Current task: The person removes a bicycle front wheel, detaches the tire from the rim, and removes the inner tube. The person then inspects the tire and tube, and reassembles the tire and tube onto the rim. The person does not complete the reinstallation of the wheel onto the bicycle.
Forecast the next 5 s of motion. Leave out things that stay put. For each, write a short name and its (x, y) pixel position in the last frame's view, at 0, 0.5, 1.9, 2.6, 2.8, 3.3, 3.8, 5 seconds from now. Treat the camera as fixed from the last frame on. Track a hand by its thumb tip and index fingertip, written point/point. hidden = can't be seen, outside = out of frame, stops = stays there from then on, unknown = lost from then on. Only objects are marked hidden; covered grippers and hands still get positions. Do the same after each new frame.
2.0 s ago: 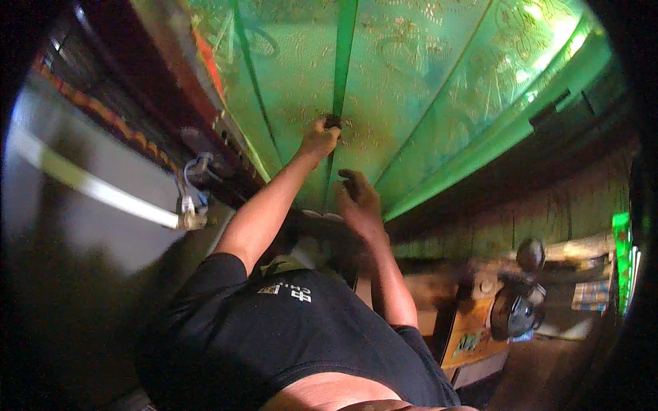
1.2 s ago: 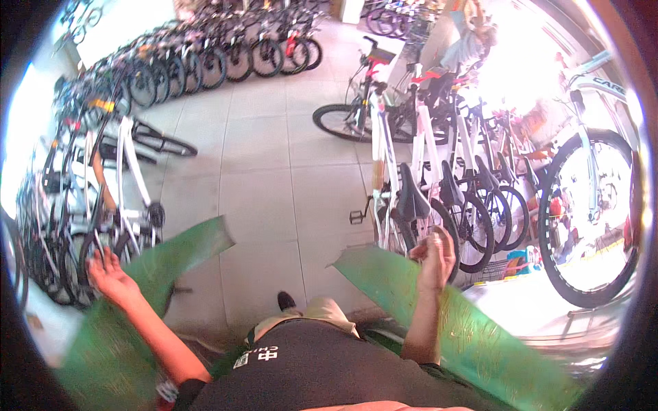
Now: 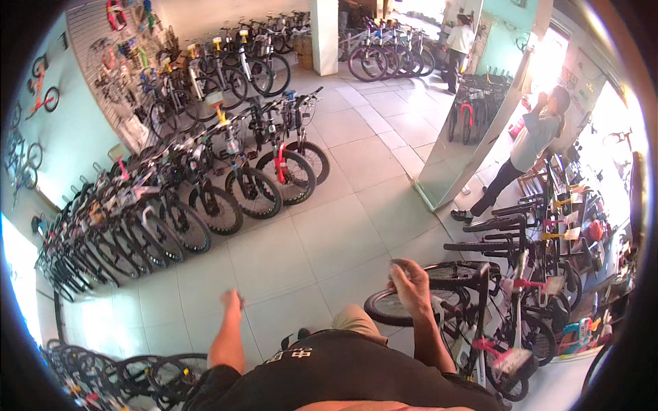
left hand: (233, 290)/(235, 293) (292, 237)/(286, 241) (370, 116)/(364, 120) (402, 68)/(399, 70) (400, 83)/(397, 84) (417, 70)/(415, 70) (436, 65)/(433, 65) (476, 71)/(474, 72)
right hand: (393, 267)/(390, 264) (400, 137)/(399, 139) (428, 56)/(427, 59) (439, 50)/(438, 52) (441, 48)/(440, 50) (454, 48)/(454, 50) (473, 54)/(472, 55) (505, 62)/(504, 63)

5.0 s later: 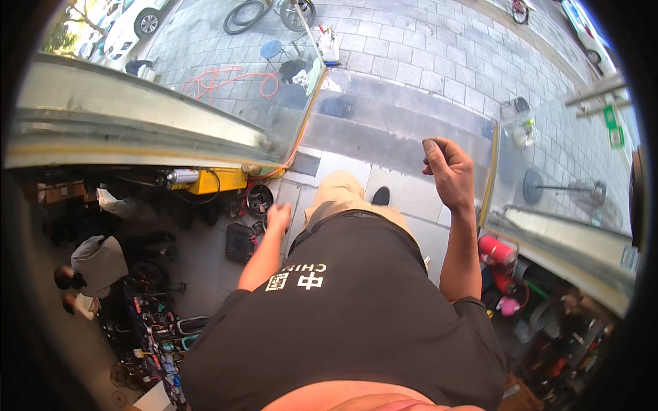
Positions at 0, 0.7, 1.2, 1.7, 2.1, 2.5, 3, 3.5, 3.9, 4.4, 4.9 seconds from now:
left hand: (291, 205)/(289, 209) (316, 53)/(313, 59) (346, 106)/(344, 116) (331, 44)/(330, 50) (371, 61)/(368, 68) (307, 17)/(308, 22) (316, 24)/(318, 27) (272, 37)/(272, 39) (235, 50)/(238, 54) (200, 47)/(202, 51) (193, 42)/(194, 46)
right hand: (430, 145)/(425, 145) (420, 8)/(420, 16) outside outside outside outside outside outside outside/(219, 2) outside/(207, 1) outside

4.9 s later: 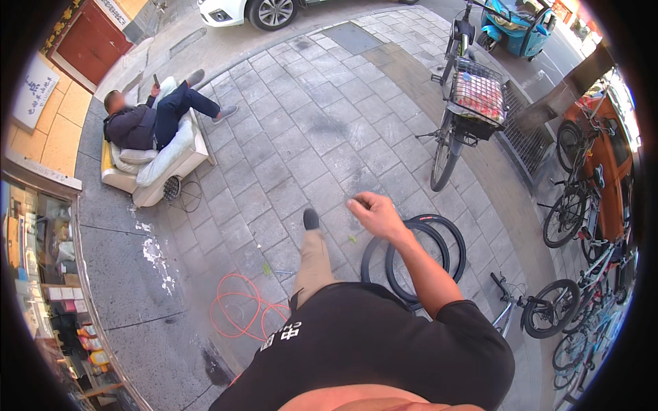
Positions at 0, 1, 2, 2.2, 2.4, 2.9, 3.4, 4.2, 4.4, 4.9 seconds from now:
left hand: (286, 323)/(284, 329) (275, 102)/(268, 111) outside/(362, 1) (368, 2)/(362, 2) outside (469, 13)/(467, 14) (472, 50)/(471, 53) (460, 75)/(459, 80) stops
right hand: (351, 204)/(353, 204) (383, 28)/(383, 35) (416, 46)/(411, 48) (417, 39)/(412, 41) (409, 38)/(403, 39) (419, 33)/(415, 33) (431, 38)/(429, 38) (440, 63)/(439, 67) stops

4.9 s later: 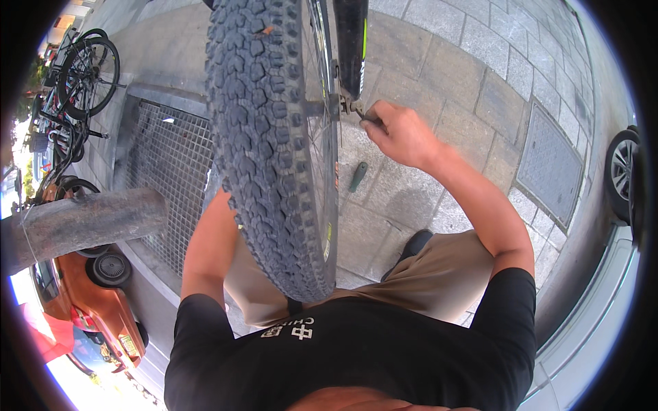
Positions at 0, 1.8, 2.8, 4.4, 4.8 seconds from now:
black and green mountain bike: (352, 43) outside (270, 14) hidden hidden
bicycle front wheel with knobby tire: (280, 128) (331, 113) (328, 108) (322, 108) (322, 108)
quick-release skewer rod: (364, 114) hidden hidden (351, 107) (355, 100)
left hand: (283, 117)/(281, 111) (307, 28)/(299, 33) (304, 39)/(298, 38) (284, 109)/(286, 108) (286, 112)/(289, 111)
right hand: (367, 129)/(371, 116) (291, 221)/(363, 135) (335, 180)/(392, 89) (358, 104)/(350, 115) (356, 90)/(352, 102)

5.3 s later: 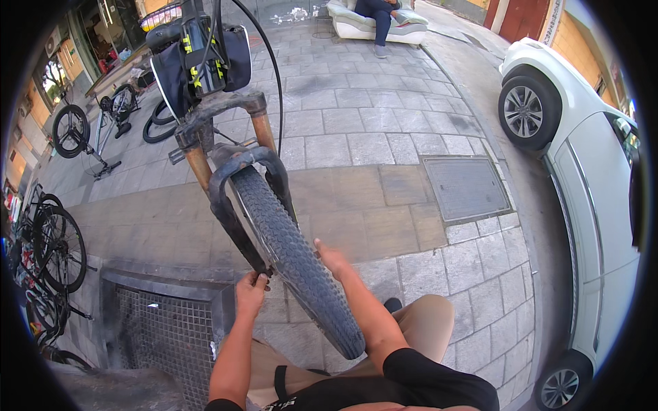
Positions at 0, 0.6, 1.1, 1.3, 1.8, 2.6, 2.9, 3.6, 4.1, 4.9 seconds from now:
black and green mountain bike: (211, 87) (211, 87) (211, 87) (211, 87) (212, 121) (232, 208) (217, 211) (233, 265) (217, 206) (217, 206)
bicycle front wheel with knobby tire: (295, 259) (295, 259) (295, 259) (295, 259) (294, 266) (284, 267) (268, 282) stops
quick-release skewer rod: (302, 245) (302, 241) (303, 246) hidden hidden hidden hidden (310, 257) (306, 250) (289, 256)
small black skewer nut: (267, 274) (263, 275) (264, 275) hidden hidden hidden hidden hidden (251, 280) (247, 290)
left hand: (264, 276)/(265, 275) (260, 274)/(263, 278) (259, 272)/(264, 276) (256, 273)/(256, 273) (250, 209)/(246, 213) (252, 216)/(246, 215) (243, 225)/(238, 228) (239, 224)/(235, 228) (254, 287)/(251, 282) (242, 283)/(245, 288)
right hand: (316, 238)/(310, 254) (317, 229)/(301, 238) (319, 228)/(302, 235) (332, 227)/(317, 232) (308, 289)/(328, 230) (303, 276)/(318, 222) (272, 301)/(287, 244) (310, 262)/(308, 260) (296, 236)/(292, 247) (293, 244)/(286, 259)

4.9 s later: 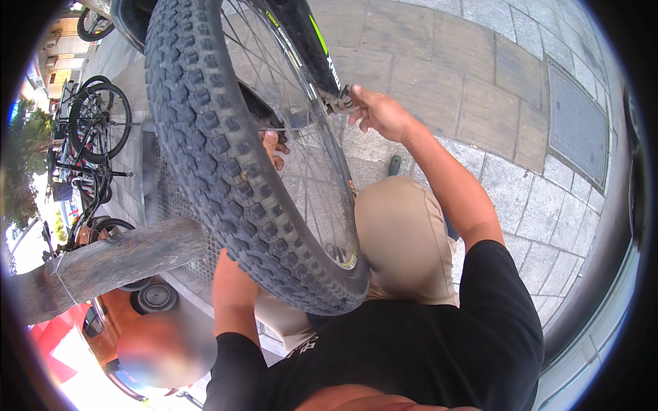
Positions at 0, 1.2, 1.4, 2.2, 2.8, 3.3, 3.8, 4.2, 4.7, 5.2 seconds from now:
black and green mountain bike: (303, 36) (303, 36) (303, 36) (303, 36) (303, 36) (303, 36) (303, 36) (303, 36) hidden outside
bicycle front wheel with knobby tire: (262, 144) (262, 144) (262, 144) (262, 144) (262, 144) (305, 131) (319, 134) (345, 109) (351, 89) (349, 98)
quick-release skewer rod: (347, 99) (379, 100) (385, 97) outside (93, 149) (297, 219) (297, 226) hidden hidden hidden
small black skewer nut: (280, 137) (293, 122) (296, 122) hidden hidden hidden hidden hidden hidden hidden
left hand: (272, 127)/(278, 133) (285, 128)/(296, 122) (292, 127)/(301, 121) (191, 159)/(211, 136) (72, 175)/(108, 138) (297, 226)/(297, 224) (299, 230)/(291, 224) (279, 159)/(282, 148) (233, 101)/(253, 84) (288, 63)/(282, 61)
right hand: (357, 84)/(344, 102) (371, 88)/(368, 96) (376, 84)/(376, 91) outside (126, 141)/(70, 124) outside outside unknown

